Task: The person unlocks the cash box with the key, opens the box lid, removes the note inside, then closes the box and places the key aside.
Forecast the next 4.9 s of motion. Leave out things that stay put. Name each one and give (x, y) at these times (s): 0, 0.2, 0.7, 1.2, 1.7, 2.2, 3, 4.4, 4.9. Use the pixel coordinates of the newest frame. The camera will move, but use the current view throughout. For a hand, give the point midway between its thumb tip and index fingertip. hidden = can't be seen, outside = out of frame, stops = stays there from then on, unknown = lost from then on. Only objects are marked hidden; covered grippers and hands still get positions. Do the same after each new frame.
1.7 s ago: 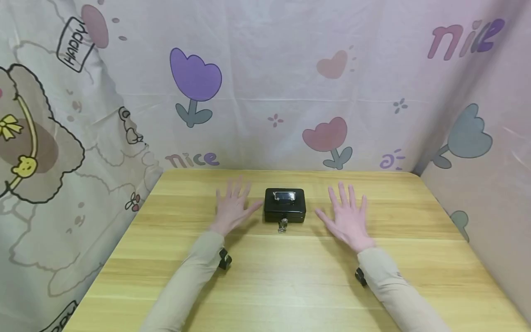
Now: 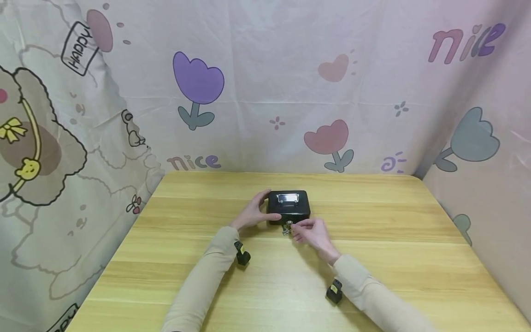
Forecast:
right hand: (288, 230) (287, 231) (287, 234) (298, 224) (303, 208) (304, 209) (307, 197) stops

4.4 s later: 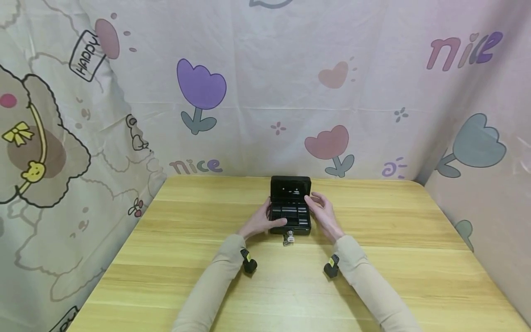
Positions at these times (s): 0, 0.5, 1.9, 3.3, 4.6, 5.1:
black coin tray: (290, 217) (290, 217) (288, 218) (290, 214) (335, 207) (334, 207)
left hand: (276, 207) (275, 216) (271, 218) stops
right hand: (305, 196) (304, 199) (283, 220) (289, 217) (333, 211) (332, 211)

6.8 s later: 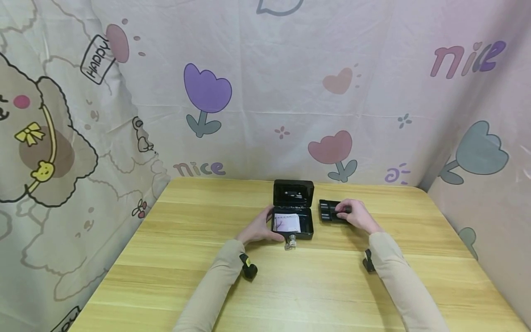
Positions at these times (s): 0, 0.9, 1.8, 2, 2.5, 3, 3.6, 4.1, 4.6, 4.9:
right hand: (334, 214) (318, 217) (289, 217) (284, 218) (280, 219) (279, 221) (279, 218) (282, 215) (285, 211) (287, 207)

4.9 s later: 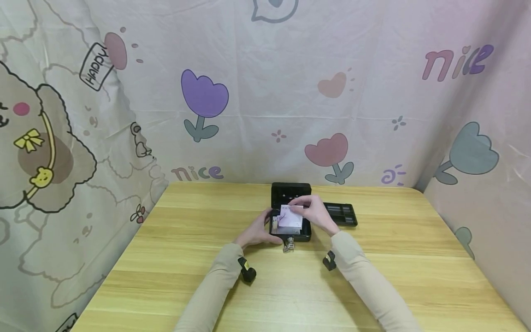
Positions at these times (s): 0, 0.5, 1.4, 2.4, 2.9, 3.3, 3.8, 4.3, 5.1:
folded purple banknote: (290, 217) (301, 222) (327, 236) (331, 242) stops
right hand: (285, 209) (295, 214) (322, 229) (325, 236) (326, 236) (326, 235) (327, 235) (326, 232) (301, 223)

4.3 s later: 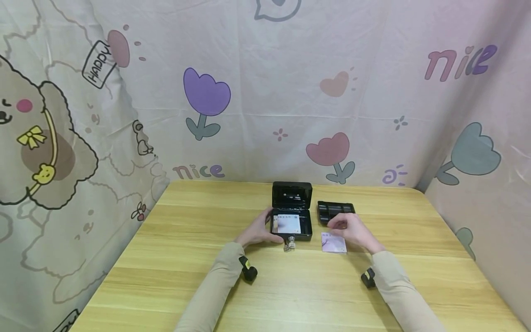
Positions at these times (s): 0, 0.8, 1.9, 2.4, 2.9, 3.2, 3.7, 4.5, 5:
folded pale blue banknote: (289, 223) (289, 223) (288, 225) (289, 225) (288, 225) (288, 225) (290, 223) (293, 220) (301, 216)
right hand: (326, 232) (302, 223) (281, 224) (279, 224) (279, 223) (279, 221) (279, 219) (283, 213) (292, 209)

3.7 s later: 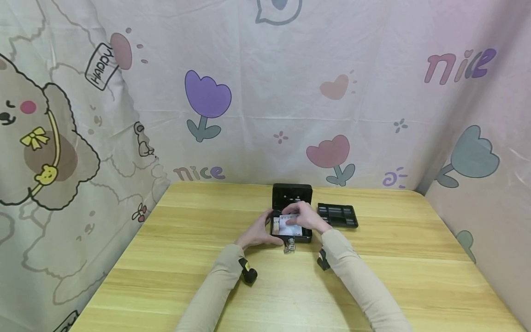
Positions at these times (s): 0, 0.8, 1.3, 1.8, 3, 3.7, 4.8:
folded pale blue banknote: (290, 225) (293, 221) (301, 218) (317, 224) (360, 236) (363, 241) (361, 246)
right hand: (279, 220) (283, 214) (292, 210) (308, 215) (350, 228) (352, 234) (352, 241)

